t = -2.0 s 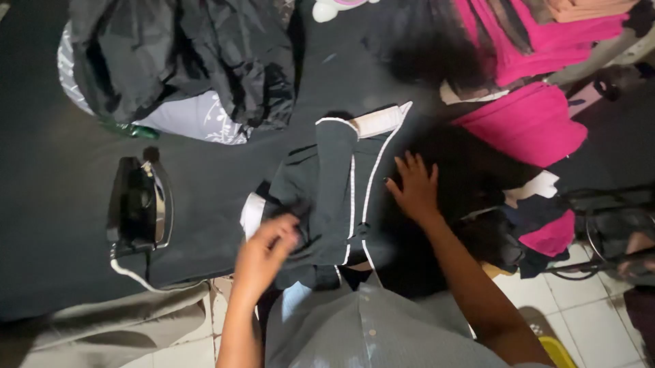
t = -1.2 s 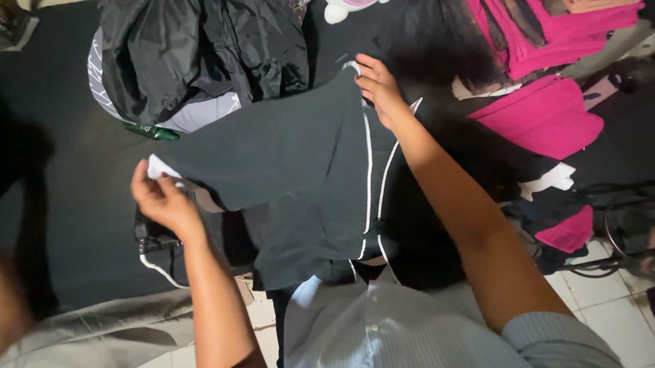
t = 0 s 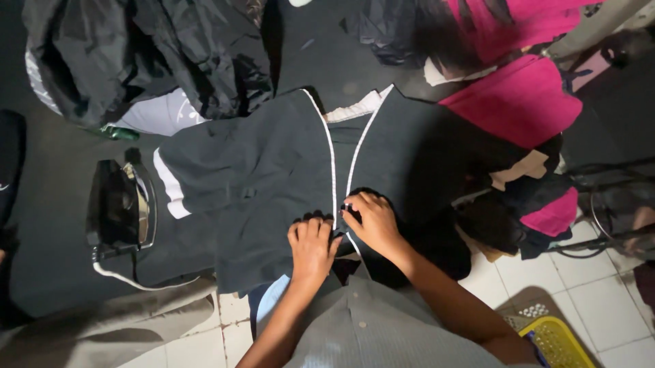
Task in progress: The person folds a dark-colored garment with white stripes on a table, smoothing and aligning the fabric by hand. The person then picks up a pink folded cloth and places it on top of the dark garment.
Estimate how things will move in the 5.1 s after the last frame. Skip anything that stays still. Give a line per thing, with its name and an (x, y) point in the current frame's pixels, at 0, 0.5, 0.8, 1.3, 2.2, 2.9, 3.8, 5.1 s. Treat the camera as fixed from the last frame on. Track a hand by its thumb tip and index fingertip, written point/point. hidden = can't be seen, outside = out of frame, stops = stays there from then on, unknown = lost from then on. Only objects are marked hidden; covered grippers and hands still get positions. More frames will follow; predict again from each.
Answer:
dark shirt with white trim: (333, 199) (332, 202) (333, 203) (342, 208) (362, 198) (365, 217) (387, 234) (421, 126)
left hand: (337, 238)/(331, 221) (320, 241)/(316, 221) (314, 242)/(311, 235) (347, 265)/(347, 254) (304, 133)/(306, 120) (317, 137)/(315, 128) (337, 167)/(331, 145) (280, 189)/(275, 172)
right hand: (344, 213)/(347, 205) (329, 200)/(339, 198) (337, 203)/(341, 201) (378, 149)/(379, 141) (411, 119)/(419, 110) (444, 145)/(446, 132) (550, 235)/(535, 217) outside

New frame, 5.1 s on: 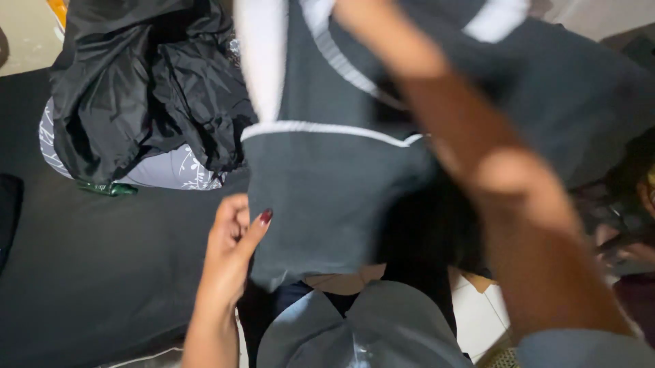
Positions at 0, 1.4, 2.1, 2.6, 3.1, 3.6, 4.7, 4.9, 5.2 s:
dark shirt with white trim: (384, 153) (342, 201) (356, 196) (350, 194) (354, 202) (356, 204) stops
left hand: (265, 220)/(260, 205) (227, 254)/(203, 245) (256, 226)/(247, 214) (262, 181)/(258, 159) (237, 188)/(231, 184) (271, 178)/(262, 163) (271, 149)/(255, 135) (269, 154)/(257, 143) (262, 139)/(257, 136)
right hand: (270, 22)/outside (442, 195)/(453, 188) (471, 192)/(480, 188) (425, 165)/(434, 159) (470, 160)/(478, 158) (418, 135)/(421, 120) (440, 184)/(440, 167) (439, 185)/(444, 176) (465, 155)/(460, 158)

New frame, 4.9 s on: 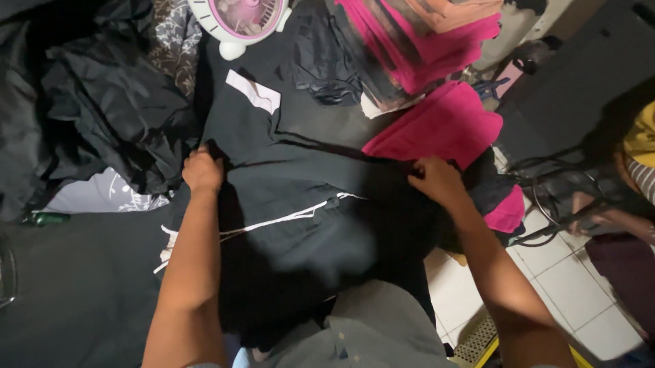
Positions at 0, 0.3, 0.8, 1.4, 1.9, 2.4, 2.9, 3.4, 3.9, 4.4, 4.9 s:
dark shirt with white trim: (322, 215) (327, 210) (328, 201) (326, 204) (327, 200) (316, 203) (324, 196) (325, 197) (321, 202) (326, 201) (322, 209)
left hand: (223, 160)/(207, 149) (212, 144)/(206, 141) (233, 144)/(201, 128) (243, 151)/(213, 132) (247, 207)/(236, 191) (207, 238)/(195, 223) (237, 228)/(229, 221) (265, 216)/(259, 212) (251, 220)/(243, 210) (208, 208)/(212, 199) (215, 234)/(214, 222)
right hand: (412, 180)/(416, 168) (436, 142)/(432, 145) (443, 83)/(444, 80) (376, 144)/(389, 123) (379, 139)/(395, 120) (403, 177)/(402, 160) (441, 177)/(453, 175) (432, 182)/(446, 177) (451, 178)/(456, 166) (438, 163)/(436, 160) (450, 171)/(448, 167)

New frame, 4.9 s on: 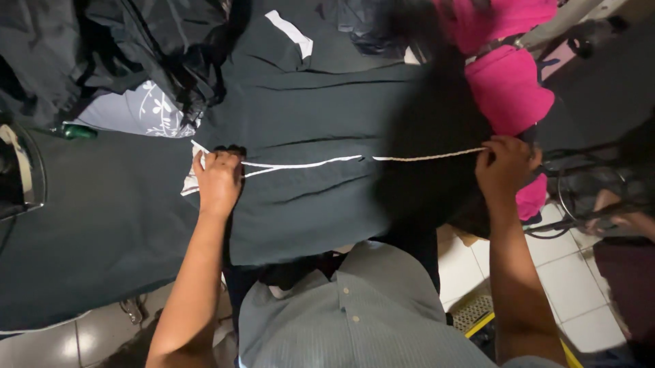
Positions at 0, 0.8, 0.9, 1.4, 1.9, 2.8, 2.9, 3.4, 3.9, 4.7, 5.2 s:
dark shirt with white trim: (348, 164) (344, 165) (344, 164) (339, 168) (348, 163) (352, 157) (354, 154) (357, 161) (351, 166) (364, 170) (355, 147)
left hand: (239, 167)/(240, 156) (267, 155)/(242, 136) (267, 156)/(243, 137) (265, 159)/(246, 141) (261, 157)/(240, 137) (216, 233)/(211, 234) (215, 232)/(212, 235) (222, 244)/(213, 243) (219, 253)/(207, 247) (211, 258)/(213, 248) (209, 180)/(214, 175)
right hand: (486, 148)/(485, 144) (381, 121)/(386, 108) (358, 102)/(357, 92) (323, 91)/(323, 69) (433, 146)/(448, 126) (465, 210)/(464, 208) (476, 211)/(475, 207) (542, 236)/(538, 231) (533, 249)/(538, 229) (531, 275)/(525, 260) (508, 139)/(514, 132)

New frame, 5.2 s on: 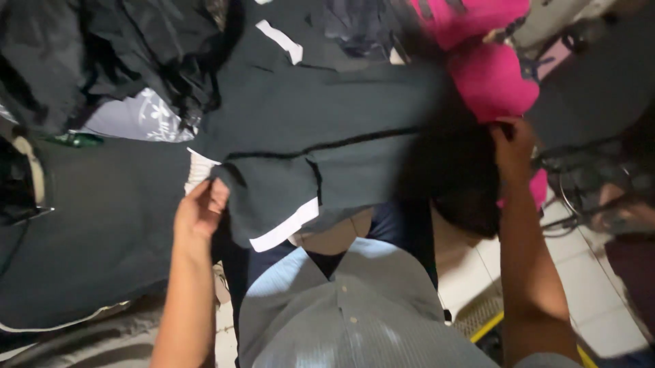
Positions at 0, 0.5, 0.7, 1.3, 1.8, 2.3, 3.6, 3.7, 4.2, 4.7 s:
dark shirt with white trim: (348, 143) (323, 135) (326, 139) (336, 134) (336, 133) (344, 140) (316, 152) (316, 151) (330, 150) (331, 142)
left hand: (208, 182)/(213, 177) (196, 179)/(184, 165) (198, 190)/(191, 184) (210, 192)/(198, 190) (205, 182)/(196, 183) (204, 202)/(195, 208) (221, 177)/(206, 166) (228, 184)/(213, 174) (241, 169)/(215, 150) (259, 168)/(232, 145)
right hand: (498, 128)/(503, 121) (431, 125)/(443, 102) (404, 142)/(411, 119) (420, 198)/(410, 199) (458, 174)/(445, 172) (481, 165)/(482, 157) (312, 155)/(311, 144) (314, 159)/(315, 161) (313, 165)/(315, 168) (309, 169)/(314, 145)

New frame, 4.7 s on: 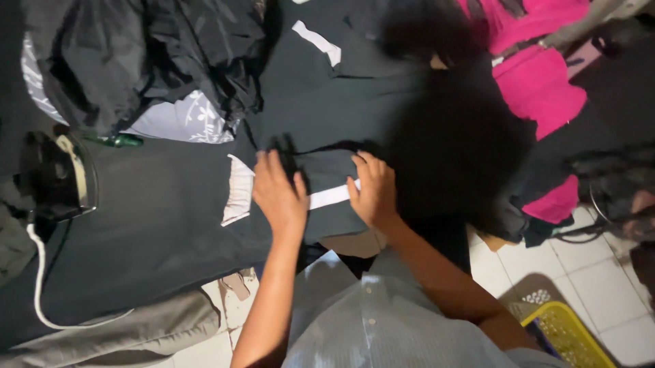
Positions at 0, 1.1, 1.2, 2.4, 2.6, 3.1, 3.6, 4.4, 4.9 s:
dark shirt with white trim: (374, 153) (378, 145) (378, 144) (378, 153) (384, 152) (364, 159) (359, 160) (374, 159) (373, 155)
left hand: (301, 177)/(277, 154) (322, 183)/(303, 160) (322, 185)/(302, 161) (357, 189)/(335, 163) (362, 190)/(335, 163) (272, 157)/(259, 140) (245, 165)/(228, 149) (329, 158)/(306, 139) (329, 155)/(307, 135)
right hand: (350, 179)/(356, 155) (436, 175)/(445, 151) (430, 182)/(436, 154) (541, 190)/(539, 188) (469, 171)/(482, 152) (441, 164)/(449, 143) (432, 138)/(440, 119) (427, 98)/(422, 75) (436, 77)/(437, 71)

